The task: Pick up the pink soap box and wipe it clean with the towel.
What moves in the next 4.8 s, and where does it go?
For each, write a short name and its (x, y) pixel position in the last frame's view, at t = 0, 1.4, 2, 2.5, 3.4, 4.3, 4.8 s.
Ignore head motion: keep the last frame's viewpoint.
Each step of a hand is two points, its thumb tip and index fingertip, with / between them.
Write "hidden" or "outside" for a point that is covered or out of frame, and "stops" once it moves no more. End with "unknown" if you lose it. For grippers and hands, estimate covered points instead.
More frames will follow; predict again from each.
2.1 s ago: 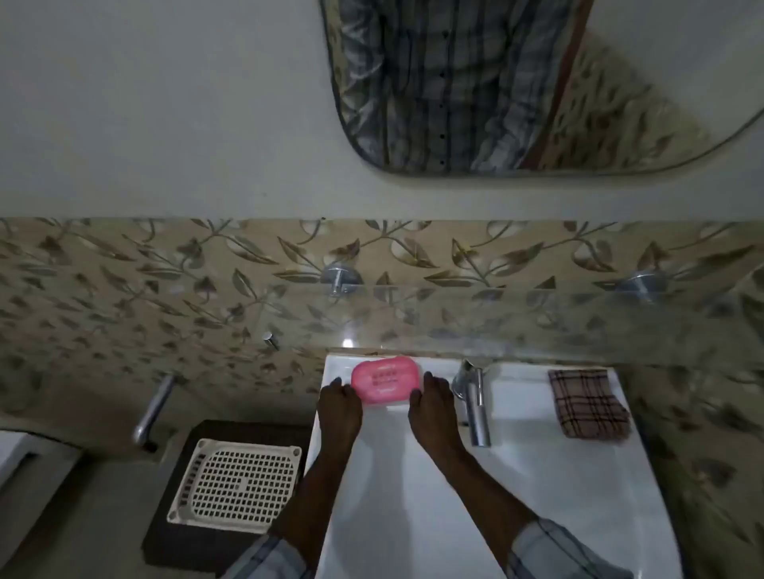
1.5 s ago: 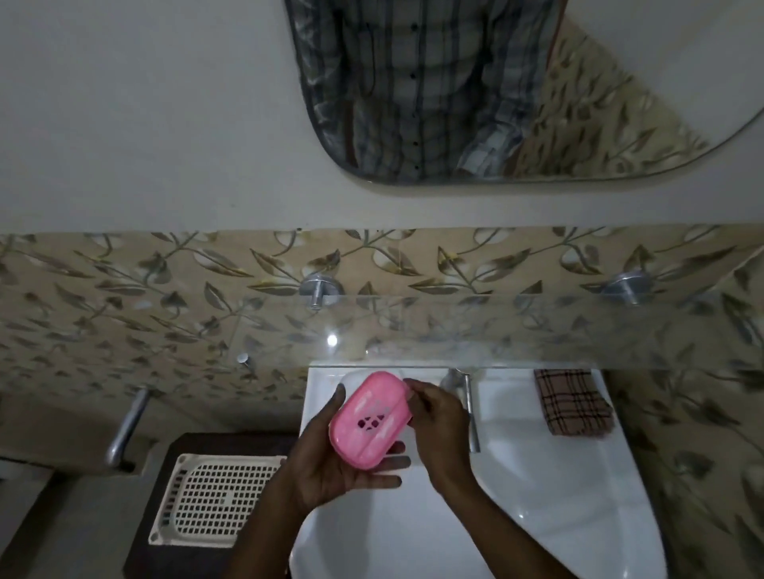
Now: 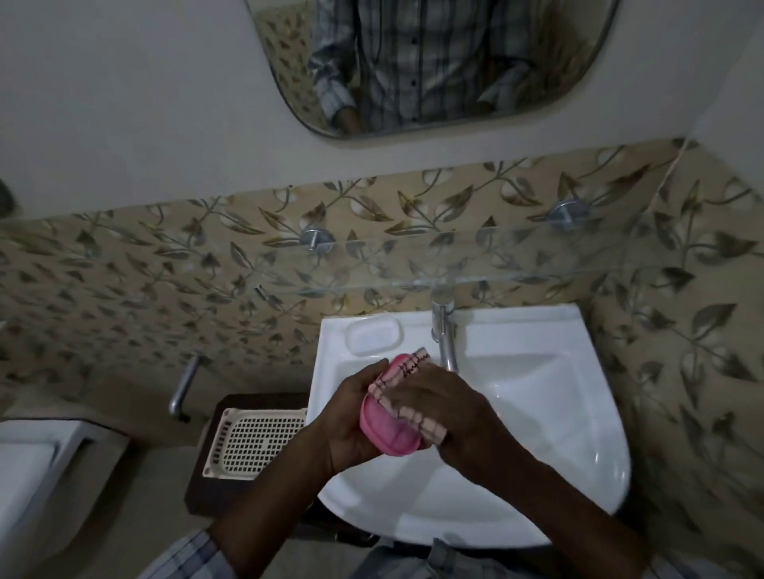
pink soap box: (389, 415) (371, 345) (379, 349) (386, 352) (397, 367) (387, 354) (386, 326)
checked towel: (405, 390) (393, 352) (420, 344) (416, 339) (388, 375) (396, 332) (382, 374)
left hand: (393, 366)/(429, 387) (379, 318)/(414, 334) (380, 316)/(411, 335) (385, 321)/(419, 338) (384, 338)/(415, 348) (377, 323)/(405, 320) (362, 317)/(400, 325)
right hand: (419, 412)/(390, 395) (405, 357)/(381, 342) (418, 355)/(408, 351) (412, 352)/(397, 343) (399, 385)/(377, 358) (401, 345)/(409, 289) (385, 389)/(365, 354)

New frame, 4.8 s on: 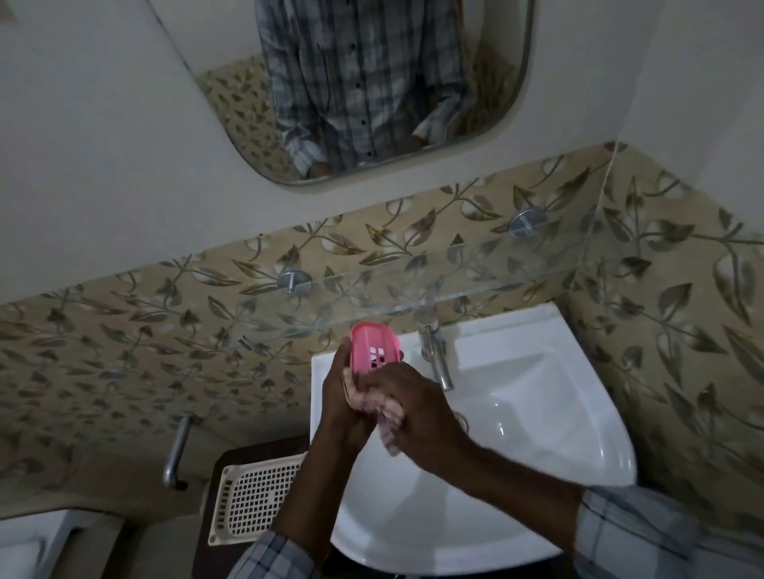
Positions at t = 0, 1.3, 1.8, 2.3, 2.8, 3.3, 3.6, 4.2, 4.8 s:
pink soap box: (375, 356) (373, 346) (362, 380) (367, 362) (361, 424) (357, 390) (358, 387) (361, 388) (364, 389)
checked towel: (377, 406) (371, 392) (388, 410) (373, 410) (358, 390) (406, 387) (381, 434) (392, 424) (402, 415)
left hand: (350, 351)/(388, 352) (356, 361)/(383, 361) (364, 348)/(387, 358) (354, 370)/(382, 370) (349, 372)/(375, 379) (334, 368)/(362, 364) (338, 369)/(370, 373) unknown
right hand: (383, 421)/(358, 389) (361, 382)/(360, 375) (396, 404)/(376, 404) (366, 397)/(354, 395) (377, 405)/(359, 398) (404, 361)/(399, 373) (361, 417)/(354, 417) unknown

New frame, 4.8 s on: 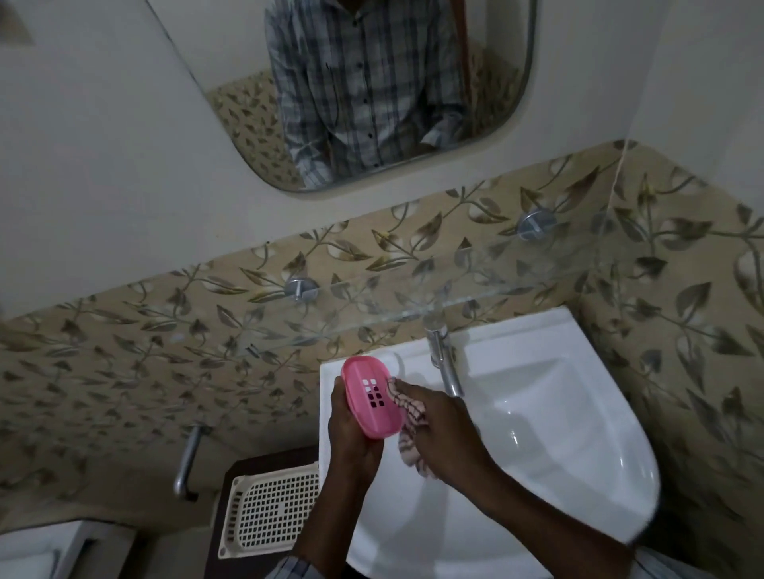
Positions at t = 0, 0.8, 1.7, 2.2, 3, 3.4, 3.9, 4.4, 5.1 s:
pink soap box: (372, 396) (388, 384) (373, 419) (379, 415) (388, 413) (383, 398) (393, 401) (403, 408) (390, 383)
checked towel: (411, 423) (429, 426) (385, 391) (385, 393) (440, 433) (410, 397) (422, 408) (427, 408) (406, 401)
left hand: (344, 378)/(375, 379) (359, 375)/(364, 358) (365, 386)/(405, 393) (370, 381)/(402, 387) (377, 382)/(408, 390) (378, 368)/(407, 373) (386, 373)/(414, 377) (401, 376)/(422, 388) (370, 372)/(396, 371)
right hand: (389, 412)/(386, 424) (415, 414)/(419, 381) (398, 408)/(379, 396) (396, 404)/(389, 383) (428, 406)/(428, 410) (427, 407)/(412, 385) (434, 411)/(416, 408) (440, 413)/(431, 410) (415, 415)/(395, 404)

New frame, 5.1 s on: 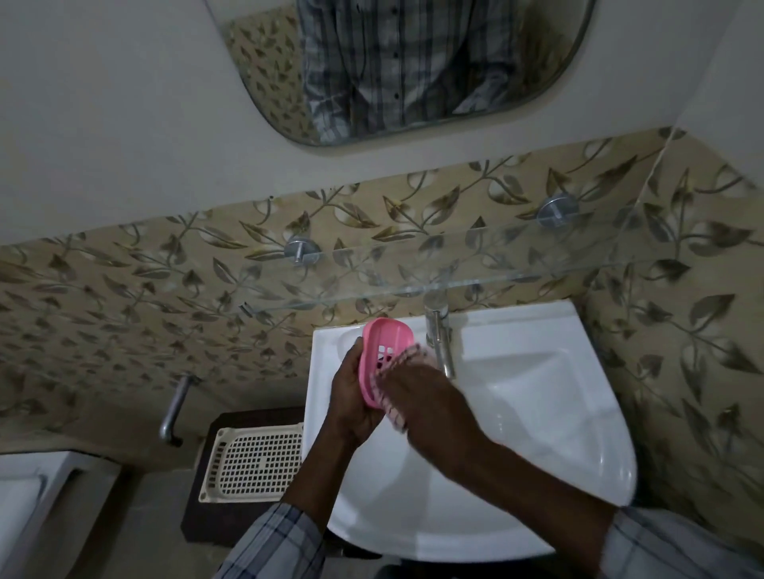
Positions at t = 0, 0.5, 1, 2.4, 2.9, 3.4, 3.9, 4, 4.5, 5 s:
pink soap box: (384, 357) (379, 371) (359, 370) (371, 356) (369, 352) (367, 373) (382, 373) (379, 363) (380, 341) (374, 331)
checked towel: (400, 378) (404, 390) (446, 387) (378, 381) (371, 385) (413, 343) (407, 384) (398, 373) (397, 367) (410, 367)
left hand: (366, 344)/(392, 346) (362, 348)/(382, 355) (333, 347)/(370, 351) (368, 336)/(405, 354) (367, 335)/(400, 358) (364, 338)/(394, 360) (395, 341)/(422, 358) (389, 335)/(418, 352) (368, 323)/(394, 335) (375, 339)/(398, 333)
right hand: (407, 393)/(388, 379) (408, 405)/(386, 388) (451, 371)/(451, 354) (413, 384)/(376, 372) (399, 405)/(366, 390) (415, 344)/(404, 329) (418, 374)/(406, 376) (411, 371)/(398, 373) (392, 368)/(376, 358) (406, 359)/(397, 347)

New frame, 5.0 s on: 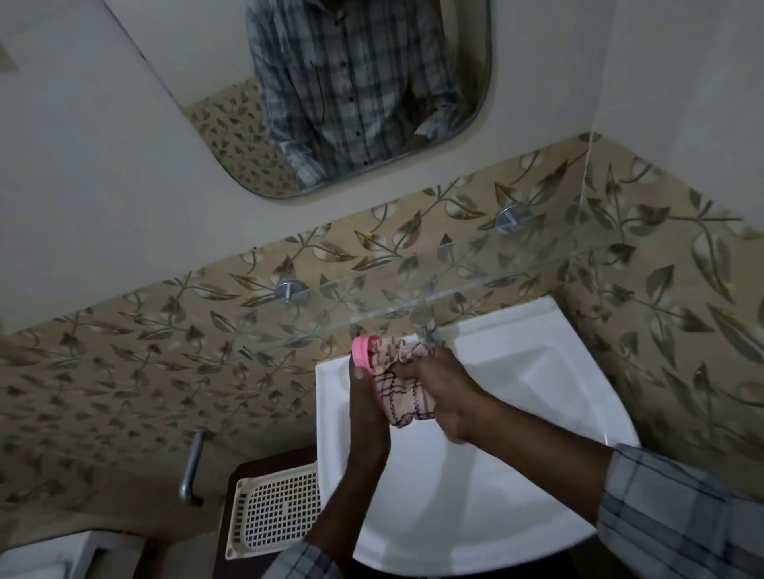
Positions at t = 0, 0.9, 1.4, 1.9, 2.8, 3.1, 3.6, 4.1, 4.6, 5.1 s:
pink soap box: (363, 353) (372, 414) (359, 405) (359, 373) (351, 392) (361, 408) (365, 394) (442, 376) (421, 397) (397, 421)
checked towel: (401, 381) (388, 414) (382, 411) (395, 393) (354, 416) (380, 405) (398, 380) (399, 409) (384, 409) (417, 368)
left hand: (364, 360)/(387, 352) (378, 377)/(419, 394) (358, 376)/(399, 383) (354, 356)/(337, 328) (359, 400)/(392, 386) (352, 381)/(388, 376) (353, 360)/(379, 361) (417, 416)/(413, 391) (390, 407)/(396, 429) (405, 418)/(410, 407)
right hand: (396, 374)/(386, 364) (382, 439)/(370, 404) (383, 423)/(362, 401) (375, 397)/(368, 388) (371, 433)/(336, 394) (394, 411)/(368, 389) (390, 365)/(384, 362) (416, 422)/(384, 376) (418, 416)/(379, 372) (418, 383)/(400, 363)

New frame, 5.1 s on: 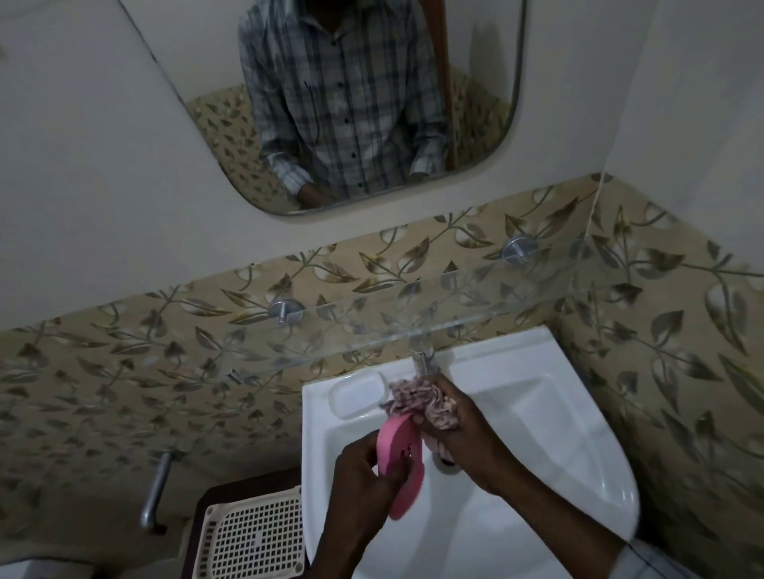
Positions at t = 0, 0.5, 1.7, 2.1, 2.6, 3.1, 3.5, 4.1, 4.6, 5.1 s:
pink soap box: (400, 461) (374, 457) (386, 434) (384, 428) (386, 413) (377, 418) (370, 416) (364, 439) (357, 463) (380, 444)
checked towel: (421, 402) (387, 446) (408, 406) (419, 389) (410, 386) (417, 408) (403, 410) (370, 458) (380, 445) (427, 390)
left hand: (409, 458)/(415, 446) (387, 446)/(391, 463) (393, 445)/(402, 442) (402, 443)/(394, 419) (396, 417)/(401, 407) (383, 408)/(376, 395) (362, 382)/(348, 384) unknown
right hand: (421, 417)/(405, 397) (416, 457)/(375, 403) (421, 422)/(400, 389) (412, 407)/(396, 383) (409, 409)/(396, 368) (395, 409)/(395, 389) (394, 434)/(394, 391) (389, 455)/(363, 442) (397, 431)/(383, 426) (435, 404)/(419, 379)

